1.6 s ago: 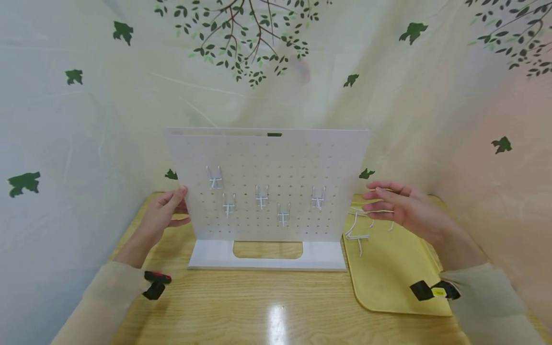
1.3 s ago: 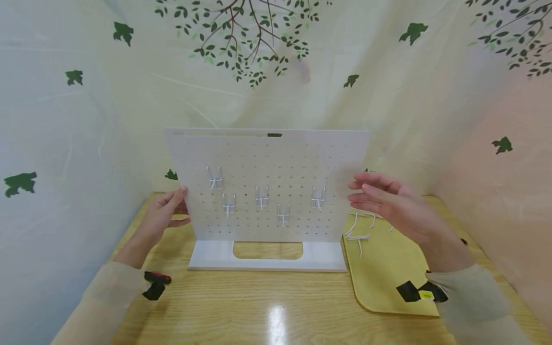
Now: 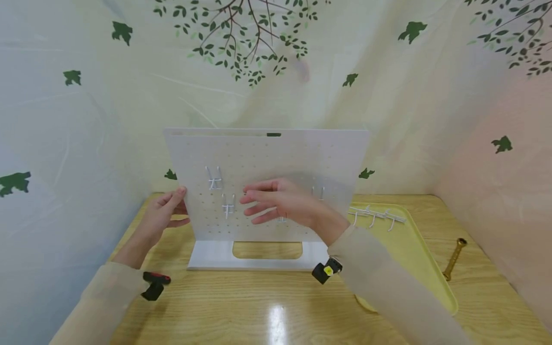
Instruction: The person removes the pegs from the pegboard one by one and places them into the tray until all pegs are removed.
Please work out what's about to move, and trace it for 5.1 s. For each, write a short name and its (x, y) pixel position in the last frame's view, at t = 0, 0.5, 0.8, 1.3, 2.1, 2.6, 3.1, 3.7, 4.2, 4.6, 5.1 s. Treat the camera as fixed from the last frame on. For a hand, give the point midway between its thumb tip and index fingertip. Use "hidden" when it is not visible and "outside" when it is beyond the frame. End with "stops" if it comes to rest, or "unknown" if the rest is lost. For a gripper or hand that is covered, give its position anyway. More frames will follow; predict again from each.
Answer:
white pegboard hook: (214, 179) (214, 179) (214, 179) (214, 178) (213, 177) (210, 176) (225, 173) (263, 169) (315, 173) (358, 179) (384, 199)
right hand: (246, 194) (214, 190) (208, 187) (206, 189) (205, 188) (206, 189) (223, 189) (265, 185) (317, 190) (356, 198) (382, 215)

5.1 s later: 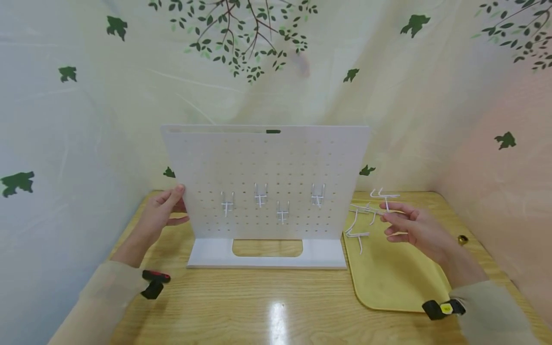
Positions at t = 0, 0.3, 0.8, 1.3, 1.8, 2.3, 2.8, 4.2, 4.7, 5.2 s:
white pegboard hook: (386, 196) (387, 209) (386, 219) (383, 225) (383, 228) (381, 232) (381, 233) hidden (387, 233) (387, 233)
right hand: (384, 213) (388, 222) (385, 232) (383, 238) (382, 240) (381, 242) (381, 243) (326, 212) (315, 205) (312, 202)

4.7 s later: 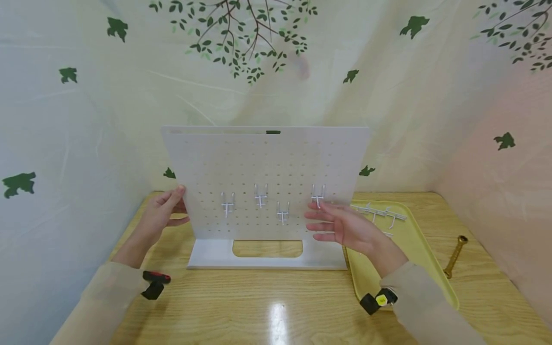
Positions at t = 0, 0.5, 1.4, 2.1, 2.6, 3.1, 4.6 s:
white pegboard hook: (318, 196) (318, 196) (318, 196) (328, 196) (342, 197) (368, 203) (406, 230)
right hand: (315, 206) (312, 203) (312, 204) (321, 207) (335, 210) (361, 217) (399, 242)

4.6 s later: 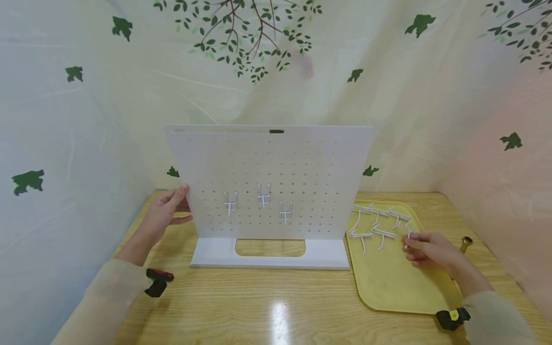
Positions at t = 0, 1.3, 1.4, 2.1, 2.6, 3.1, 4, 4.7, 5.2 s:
right hand: (402, 242) (404, 246) (406, 246) (407, 231) (373, 222) (328, 224) (283, 220) stops

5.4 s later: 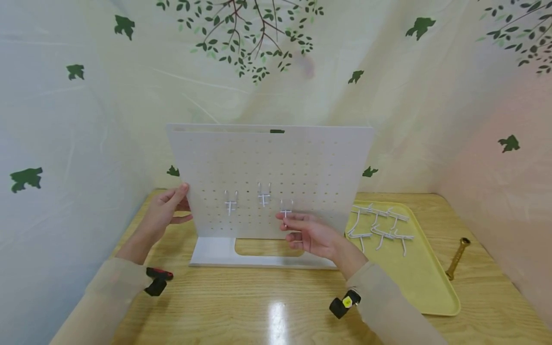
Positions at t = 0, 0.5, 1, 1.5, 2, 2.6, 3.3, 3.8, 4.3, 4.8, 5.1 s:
white pegboard hook: (285, 211) (294, 214) (303, 217) (325, 219) (366, 233) (373, 247) (368, 255) stops
right hand: (282, 220) (291, 225) (299, 229) (323, 232) (362, 237) (375, 259) (375, 266) (374, 268) (374, 272) (373, 272) (362, 257)

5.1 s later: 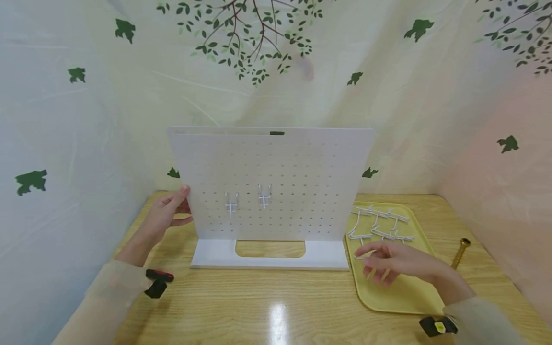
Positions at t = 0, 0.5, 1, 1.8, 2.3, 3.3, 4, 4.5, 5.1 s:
white pegboard hook: (264, 197) (264, 197) (264, 197) (264, 197) (265, 196) (268, 198) (297, 199) (347, 201) (393, 225)
right hand: (362, 258) (328, 232) (292, 215) (263, 205) (260, 204) (265, 210) (295, 211) (344, 214) (389, 238)

